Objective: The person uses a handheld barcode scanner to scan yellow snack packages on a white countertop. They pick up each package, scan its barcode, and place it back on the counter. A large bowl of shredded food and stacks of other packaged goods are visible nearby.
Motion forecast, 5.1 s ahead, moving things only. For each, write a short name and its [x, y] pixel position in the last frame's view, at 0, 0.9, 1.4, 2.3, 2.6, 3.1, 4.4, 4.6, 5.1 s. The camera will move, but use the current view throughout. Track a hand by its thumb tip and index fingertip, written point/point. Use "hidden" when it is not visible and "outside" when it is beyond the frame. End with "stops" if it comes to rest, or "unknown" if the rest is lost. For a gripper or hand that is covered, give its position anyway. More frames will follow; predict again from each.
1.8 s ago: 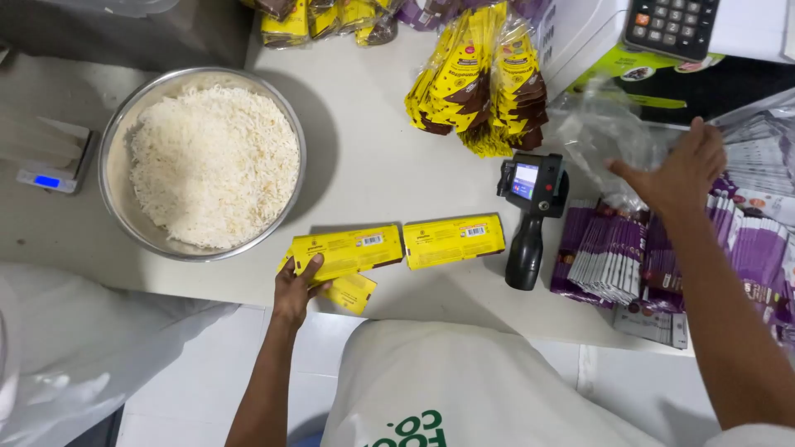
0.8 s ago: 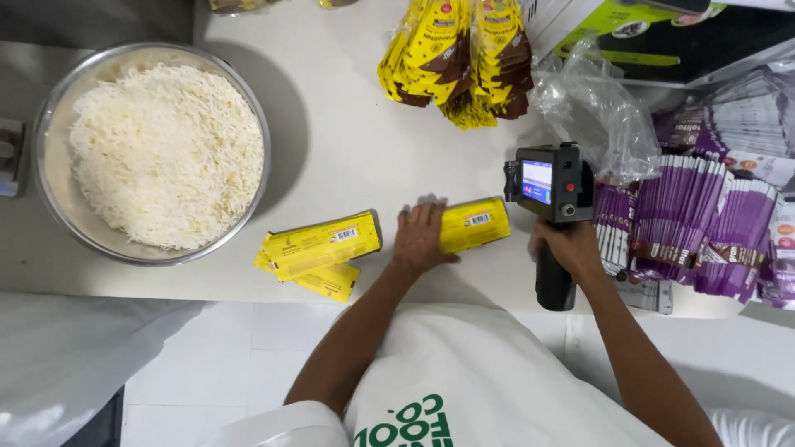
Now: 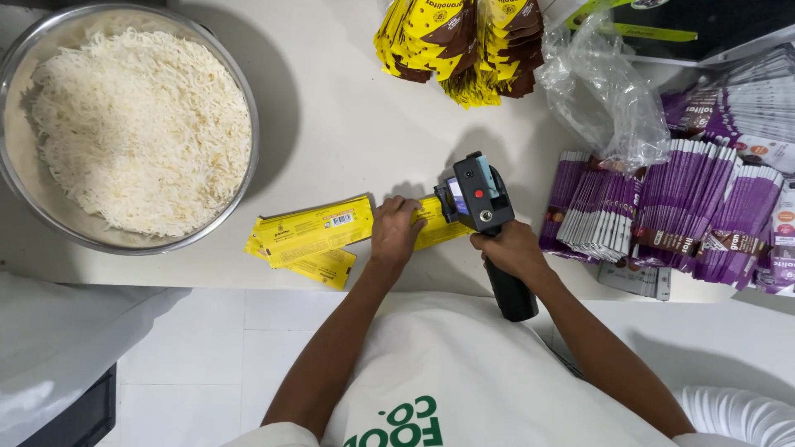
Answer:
black handheld scanner: [488, 223] [533, 214] [508, 215] [548, 208] [550, 208] [548, 200] [492, 209] [532, 199] [488, 209]
yellow snack wrapper: [435, 221] [429, 185] [401, 154] [401, 154] [401, 154] [401, 154] [401, 154] [401, 154] hidden
left hand: [422, 221]/[418, 208] [395, 191]/[390, 187] [425, 218]/[418, 211] [424, 215]/[419, 210] [443, 219]/[442, 209] [509, 252]/[502, 241] [428, 211]/[423, 198] stops
right hand: [469, 240]/[480, 248] [506, 229]/[519, 242] [486, 232]/[496, 232] [517, 220]/[537, 231] [519, 224]/[535, 234] [523, 225]/[528, 225] [470, 234]/[481, 236] [509, 223]/[519, 229] [467, 236]/[478, 239]

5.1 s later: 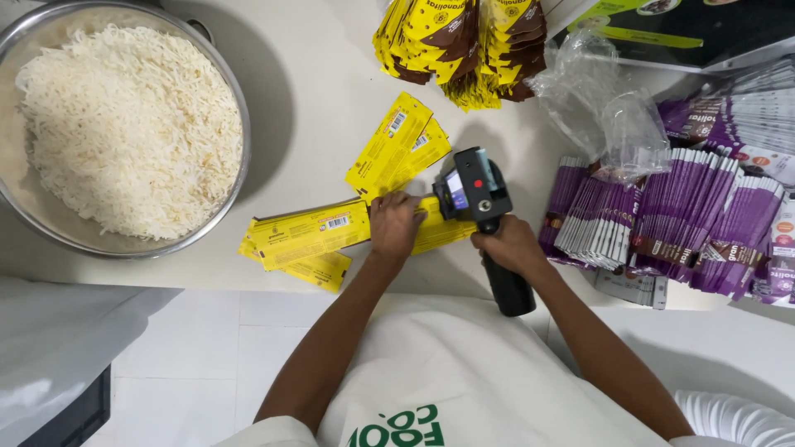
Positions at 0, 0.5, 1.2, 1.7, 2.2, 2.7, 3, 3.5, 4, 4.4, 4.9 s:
black handheld scanner: [487, 219] [510, 214] [541, 208] [493, 217] [533, 210] [516, 215] [522, 214] [531, 207] [495, 221] [531, 207] [552, 209]
yellow snack wrapper: [445, 221] [414, 167] [421, 168] stops
yellow snack wrapper: hidden [448, 220] [449, 211] [380, 131] stops
yellow snack wrapper: hidden hidden hidden [446, 222] [420, 169] [396, 150] hidden hidden hidden hidden hidden
yellow snack wrapper: hidden hidden hidden hidden [450, 220] [450, 220] [403, 148] [396, 138] hidden hidden hidden
left hand: [425, 214]/[420, 203] [410, 195]/[404, 183] [412, 205]/[411, 201] [422, 214]/[420, 205] [386, 182]/[383, 170] [422, 215]/[419, 209] [411, 195]/[406, 180] [422, 213]/[420, 201] [424, 216]/[421, 204] [423, 215]/[418, 204] [420, 214]/[414, 207]
right hand: [465, 244]/[475, 247] [482, 241]/[493, 245] [511, 230]/[522, 236] [472, 241]/[483, 243] [508, 237]/[515, 240] [493, 239]/[502, 242] [499, 237]/[507, 244] [509, 232]/[517, 240] [477, 246]/[486, 250] [507, 232]/[516, 238] [529, 228]/[535, 244]

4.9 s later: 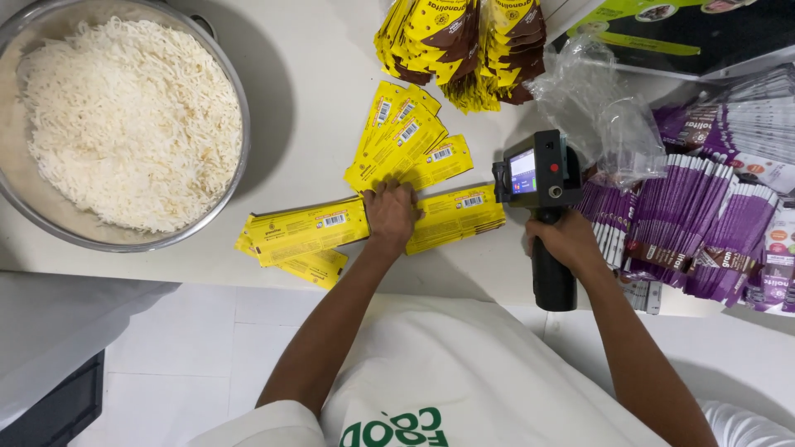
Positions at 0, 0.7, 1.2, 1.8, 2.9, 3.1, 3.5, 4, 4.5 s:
black handheld scanner: [547, 209] [504, 217] [540, 202] [528, 210] [502, 212] [542, 202] [491, 221] [525, 210] [537, 203]
yellow snack wrapper: hidden hidden [458, 214] [401, 146] [386, 138] [386, 138] [386, 138] hidden hidden
yellow snack wrapper: hidden hidden hidden hidden [451, 216] [449, 205] [406, 154] hidden hidden
yellow snack wrapper: hidden hidden hidden hidden hidden hidden [446, 219] [404, 158] [396, 147]
left hand: [417, 211]/[411, 204] [422, 216]/[420, 205] [424, 215]/[420, 207] [394, 180]/[391, 169] [423, 211]/[420, 200] [415, 203]/[414, 198] [426, 220]/[419, 209] [398, 193]/[393, 179] [423, 210]/[421, 207]
right hand: [524, 227]/[530, 243] [489, 241]/[495, 246] [516, 227]/[523, 232] [504, 235]/[511, 240] [484, 237]/[493, 243] [517, 225]/[526, 233] [475, 246]/[487, 248] [499, 233]/[510, 241] [516, 226]/[524, 234]

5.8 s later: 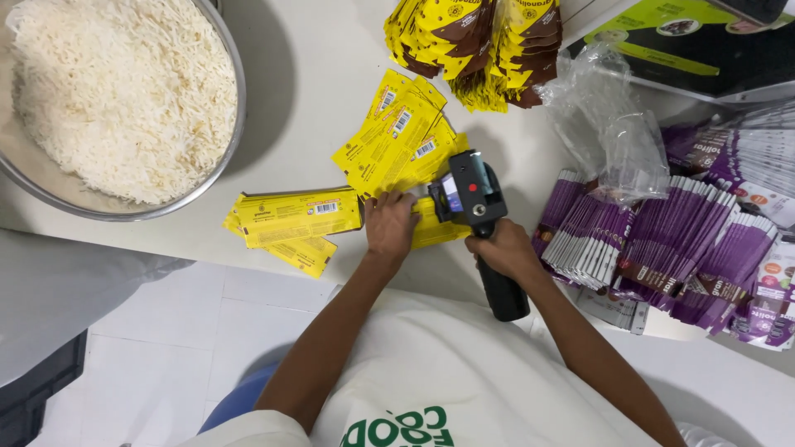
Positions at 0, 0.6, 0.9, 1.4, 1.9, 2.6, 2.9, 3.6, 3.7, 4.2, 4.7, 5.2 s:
black handheld scanner: [482, 223] [484, 228] [514, 221] [480, 224] [535, 214] [539, 217] [540, 217] [486, 216] [508, 209] [485, 226] [524, 214] [499, 217]
yellow snack wrapper: hidden hidden hidden [445, 217] [445, 217] [445, 217] [446, 213] [399, 155] [399, 155] hidden hidden hidden
yellow snack wrapper: hidden hidden hidden hidden hidden hidden hidden hidden hidden [439, 222] [421, 175] [403, 157]
left hand: [419, 216]/[415, 204] [416, 220]/[413, 206] [414, 217]/[412, 207] [414, 214]/[410, 202] [418, 213]/[415, 203] [416, 213]/[413, 206] [412, 209]/[410, 204] [414, 215]/[409, 204] [413, 214]/[409, 205] [416, 220]/[411, 209] [386, 186]/[381, 170] [419, 214]/[415, 203]
right hand: [464, 245]/[474, 251] [466, 249]/[474, 256] [493, 241]/[500, 249] [462, 244]/[469, 251] [505, 240]/[512, 244] [508, 238]/[522, 241] [515, 237]/[526, 243] [468, 240]/[478, 243] [484, 234]/[496, 236] [466, 248]/[477, 254] [494, 239]/[504, 247] [477, 239]/[488, 243]

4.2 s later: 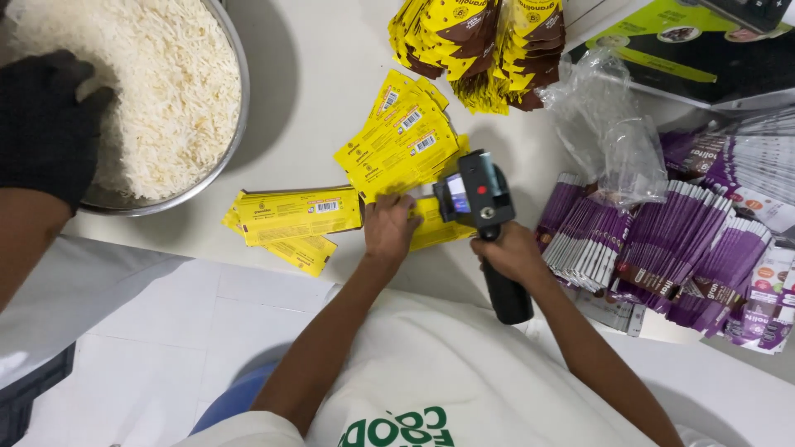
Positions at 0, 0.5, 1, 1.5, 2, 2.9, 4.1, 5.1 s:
black handheld scanner: [487, 225] [526, 214] [500, 217] [502, 223] [527, 216] [544, 211] stops
yellow snack wrapper: [440, 221] [422, 174] [405, 155] hidden hidden hidden hidden hidden
yellow snack wrapper: hidden hidden hidden [441, 221] [434, 198] [405, 155] hidden hidden
left hand: [417, 219]/[412, 208] [387, 184]/[383, 168] [419, 213]/[417, 202] [412, 211]/[406, 201] [401, 200]/[397, 195] [418, 214]/[416, 201] [414, 210]/[412, 206] [414, 220]/[413, 216]
right hand: [467, 247]/[478, 253] [495, 238]/[506, 246] [479, 238]/[489, 243] [481, 244]/[490, 249] [503, 240]/[511, 246] [513, 233]/[530, 231] [521, 240]/[526, 247] [516, 236]/[532, 236]

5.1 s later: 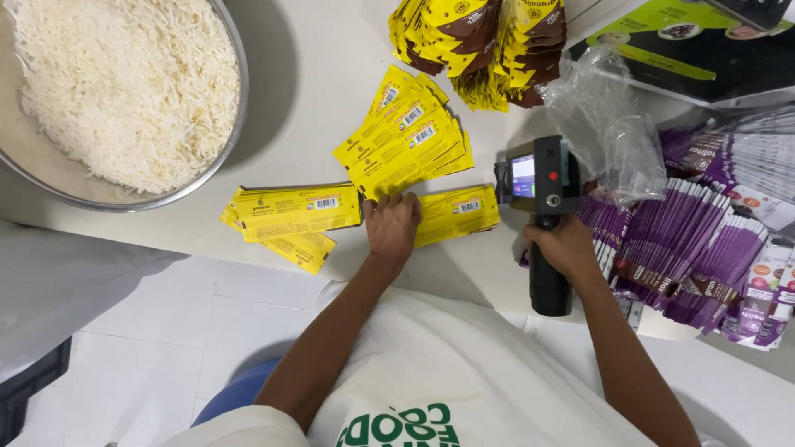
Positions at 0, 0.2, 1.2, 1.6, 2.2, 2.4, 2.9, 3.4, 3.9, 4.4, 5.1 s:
black handheld scanner: [545, 214] [541, 217] [543, 216] [540, 215] [547, 211] [551, 212] [553, 215] [537, 219] [474, 219] [531, 214] [534, 214]
yellow snack wrapper: [447, 216] [426, 172] [400, 143] [400, 143] [400, 143] [400, 143] hidden hidden hidden hidden hidden
yellow snack wrapper: hidden hidden hidden hidden [466, 217] [466, 217] [449, 201] [420, 158] [411, 157] hidden hidden
yellow snack wrapper: hidden hidden hidden hidden hidden hidden hidden [444, 215] [444, 215] [426, 169] [410, 155]
yellow snack wrapper: hidden hidden hidden hidden hidden hidden hidden hidden hidden [448, 214] [436, 189]
left hand: [414, 217]/[413, 213] [389, 182]/[388, 174] [415, 215]/[411, 211] [415, 215]/[411, 210] outside [462, 214]/[453, 201] [414, 194]/[420, 189] [395, 165]/[399, 152] [422, 204]/[420, 192] [396, 177]/[395, 162] [397, 188]/[398, 179]
right hand: [517, 233]/[533, 233] [512, 239]/[526, 239] [516, 233]/[524, 237] [509, 236]/[519, 235] [524, 236]/[524, 240] [518, 233]/[525, 241] [523, 235]/[528, 247] [510, 238]/[517, 250] [458, 238]/[468, 239] [496, 238]/[506, 244] [499, 237]/[508, 246]

